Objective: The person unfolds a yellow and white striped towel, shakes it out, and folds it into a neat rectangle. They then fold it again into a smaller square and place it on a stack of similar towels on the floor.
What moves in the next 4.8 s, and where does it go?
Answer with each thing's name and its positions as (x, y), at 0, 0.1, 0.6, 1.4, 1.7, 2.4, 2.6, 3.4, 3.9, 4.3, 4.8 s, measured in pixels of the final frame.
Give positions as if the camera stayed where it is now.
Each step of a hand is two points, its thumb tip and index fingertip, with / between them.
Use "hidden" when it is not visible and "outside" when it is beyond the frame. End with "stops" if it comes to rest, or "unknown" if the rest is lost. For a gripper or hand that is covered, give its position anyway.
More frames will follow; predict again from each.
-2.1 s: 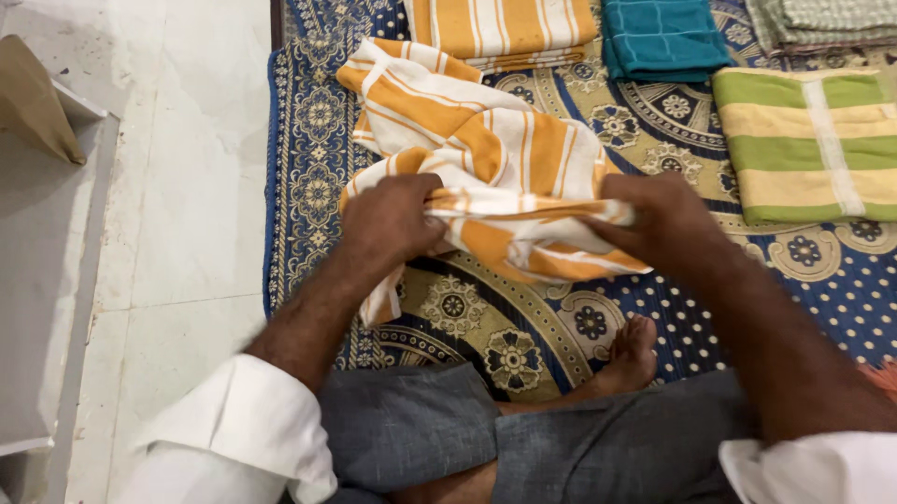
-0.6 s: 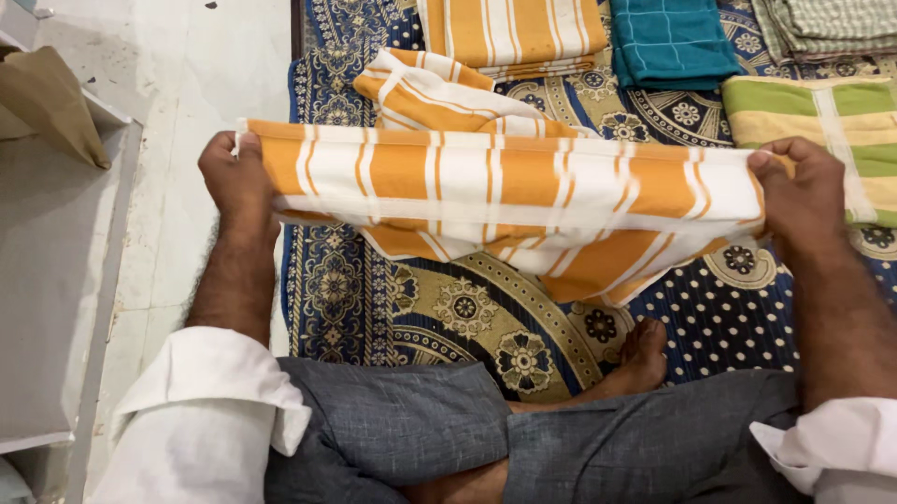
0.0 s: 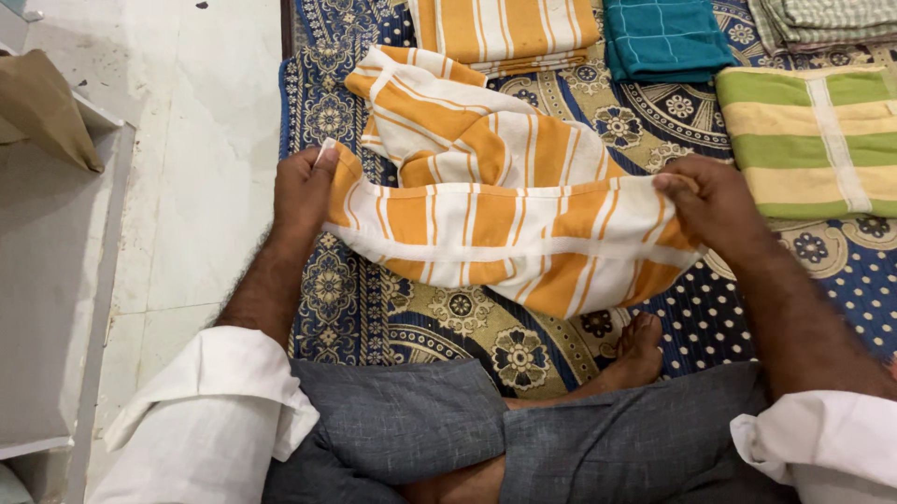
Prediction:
yellow and white striped towel: (498, 210) (499, 209) (501, 220) (503, 219) (496, 187) (497, 199) (497, 188) (497, 232) (493, 227) (490, 200) (483, 201)
left hand: (323, 151)/(335, 163) (294, 150)/(302, 157) (331, 178)/(329, 186) (316, 183)/(307, 192) (247, 151)/(249, 161) (282, 142)/(291, 156) (239, 137)/(248, 159) (487, 254)/(486, 245) (495, 372)/(503, 345) (430, 167)/(422, 159) (432, 174)/(436, 178)
right hand: (667, 183)/(664, 191) (682, 178)/(678, 184) (645, 210)/(644, 216) (674, 245)/(672, 240) (723, 178)/(715, 183) (704, 167)/(691, 179) (752, 149)/(742, 157) (523, 282)/(515, 238) (540, 317)/(532, 299) (542, 254)/(537, 238) (559, 242)/(558, 237)

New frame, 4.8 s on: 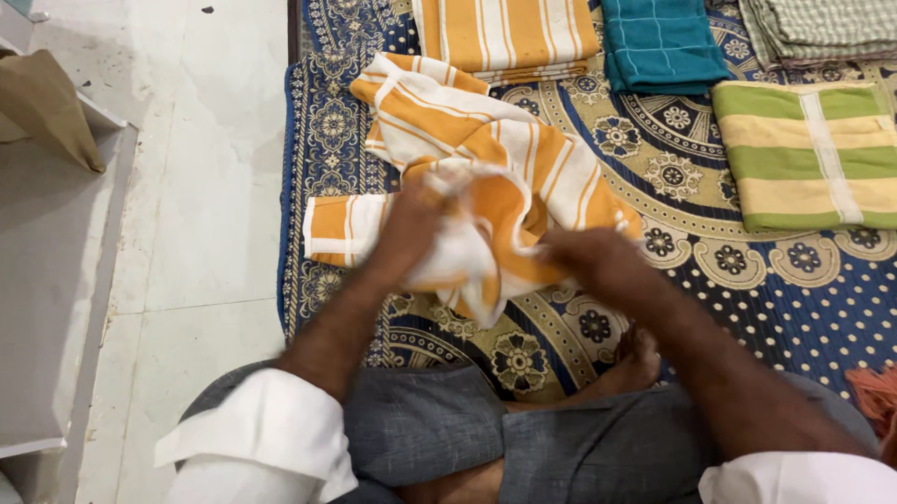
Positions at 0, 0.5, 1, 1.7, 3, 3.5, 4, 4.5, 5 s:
yellow and white striped towel: (484, 203) (483, 210) (459, 199) (461, 216) (465, 256) (558, 153) (493, 200) stops
left hand: (434, 176)/(437, 180) (433, 191)/(436, 190) (277, 127)/(284, 133) (509, 289)/(524, 291) (457, 302)/(456, 266) (420, 184)/(402, 155) (415, 220)/(400, 206) (402, 190)/(395, 174) (400, 188)/(372, 189)
right hand: (558, 244)/(556, 239) (579, 214)/(590, 226) (567, 261)/(570, 256) (536, 316)/(526, 280) (513, 311)/(495, 256) (655, 168)/(743, 118) (596, 219)/(586, 199) (626, 202)/(628, 189) (635, 203)/(659, 209)

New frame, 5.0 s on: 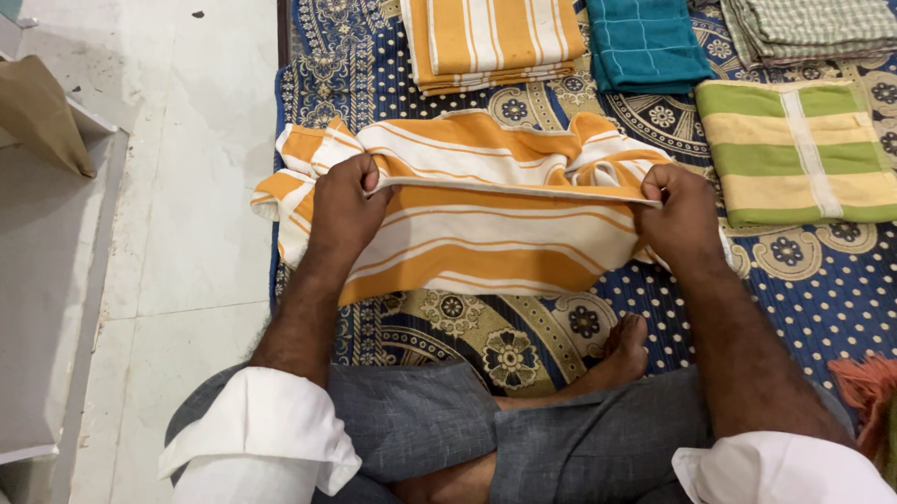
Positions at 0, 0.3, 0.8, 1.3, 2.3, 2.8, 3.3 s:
yellow and white striped towel: (493, 204) (492, 209) (489, 205) (483, 201) (465, 194) (556, 179) (546, 140)
left hand: (397, 189)/(369, 190) (405, 198)/(383, 196) (420, 198)/(423, 192) (374, 184)/(375, 173) (248, 130)/(270, 141) (295, 145)/(320, 147) (339, 156)/(346, 171)
right hand: (630, 203)/(654, 209) (610, 215)/(621, 213) (537, 254)/(537, 253) (550, 230)/(555, 226) (611, 250)/(610, 234) (666, 215)/(662, 219) (790, 124)/(788, 93)

